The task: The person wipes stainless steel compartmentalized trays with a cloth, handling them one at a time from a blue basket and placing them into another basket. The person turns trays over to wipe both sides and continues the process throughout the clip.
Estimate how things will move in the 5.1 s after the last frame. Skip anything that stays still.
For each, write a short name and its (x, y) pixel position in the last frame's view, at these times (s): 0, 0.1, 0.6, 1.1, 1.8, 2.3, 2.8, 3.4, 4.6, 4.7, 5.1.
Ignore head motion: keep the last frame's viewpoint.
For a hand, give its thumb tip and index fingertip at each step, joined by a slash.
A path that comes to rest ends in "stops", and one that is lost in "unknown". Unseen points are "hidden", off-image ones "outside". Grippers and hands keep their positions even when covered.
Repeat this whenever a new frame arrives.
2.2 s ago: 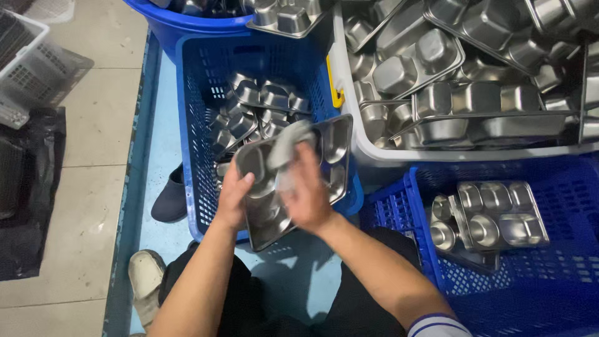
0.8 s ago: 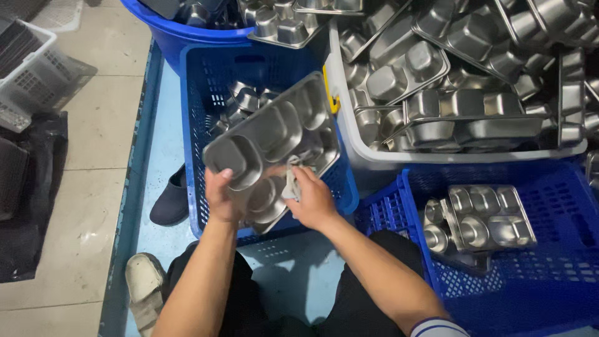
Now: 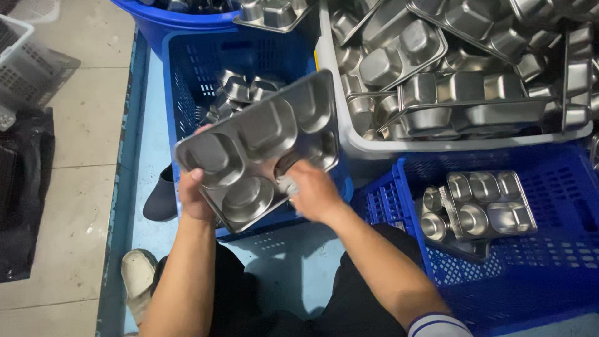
light grey wiping cloth: (290, 183) (291, 193) (360, 132) (375, 132) (312, 160) (291, 180) (279, 195) (379, 150) (314, 214) (342, 245) (471, 312)
stainless steel compartment tray: (260, 152) (261, 158) (260, 153) (258, 146) (269, 173) (253, 160) (251, 155) (305, 126) (263, 84) (339, 129) (530, 249)
left hand: (199, 172)/(208, 131) (201, 169)/(215, 131) (192, 155)/(211, 135) (165, 152)/(192, 130) (207, 173)/(227, 136) (193, 162)/(212, 136) (208, 172)/(203, 128) (225, 145)/(238, 144) (276, 211)/(271, 204) (333, 248)/(333, 230) (446, 312)/(490, 290)
right hand: (295, 189)/(289, 176) (289, 196)/(282, 180) (362, 148)/(367, 127) (388, 141)/(387, 122) (314, 173)/(317, 143) (296, 190)/(292, 163) (286, 192)/(278, 171) (362, 150)/(343, 141) (321, 200)/(311, 198) (336, 226)/(330, 218) (514, 302)/(520, 294)

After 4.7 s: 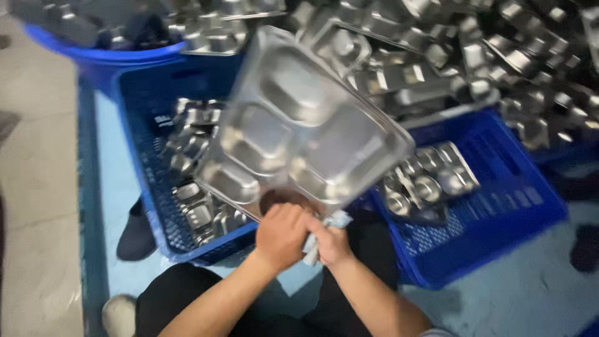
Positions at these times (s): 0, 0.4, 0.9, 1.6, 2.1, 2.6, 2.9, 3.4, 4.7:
light grey wiping cloth: (323, 232) (447, 264) (445, 216) (435, 210) (410, 185) (325, 171) (249, 182) (254, 193) (285, 169)
stainless steel compartment tray: (298, 131) (481, 199) (439, 176) (431, 171) (426, 195) (426, 203) stops
stainless steel compartment tray: hidden (261, 178) (261, 178) (261, 178) (261, 178) (261, 178) (261, 178) (261, 178) (250, 201)
left hand: (314, 234)/(310, 218) (422, 265)/(451, 235) (426, 228)/(435, 197) (405, 204)/(391, 195) (422, 183)/(407, 165) (308, 172)/(305, 170) (222, 175)/(225, 173) (240, 180)/(245, 177) (230, 181)/(218, 182)
right hand: (314, 216)/(307, 211) (477, 244)/(481, 237) (457, 208)/(453, 209) (415, 198)/(417, 196) (404, 183)/(400, 178) (343, 158)/(331, 150) (291, 194)/(278, 193) (270, 186)/(262, 160) (287, 170)/(280, 162)

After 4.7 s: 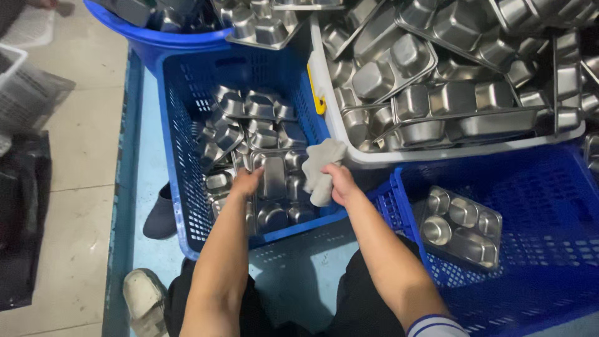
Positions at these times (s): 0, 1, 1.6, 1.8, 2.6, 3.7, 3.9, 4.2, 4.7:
light grey wiping cloth: (321, 167) (309, 173) (363, 148) (352, 145) (287, 211) (307, 145) (290, 180) (310, 212) (349, 161)
stainless steel compartment tray: (280, 190) (278, 159) (301, 186) (313, 180) (244, 151) (253, 167) (236, 156) (217, 149) (285, 166)
left hand: (263, 167)/(252, 166) (304, 220)/(285, 155) (305, 260)/(332, 196) (316, 251)/(329, 180) (220, 174)/(209, 131) (196, 172)/(218, 133) (181, 168)/(196, 130) (163, 165)/(178, 128) (233, 240)/(274, 156)
right hand: (324, 168)/(318, 158) (305, 176)/(294, 168) (360, 146)/(331, 141) (359, 147)/(333, 141) (276, 202)/(277, 197) (310, 172)/(313, 141) (296, 205)/(297, 172) (332, 165)/(316, 174) (371, 142)/(342, 130)

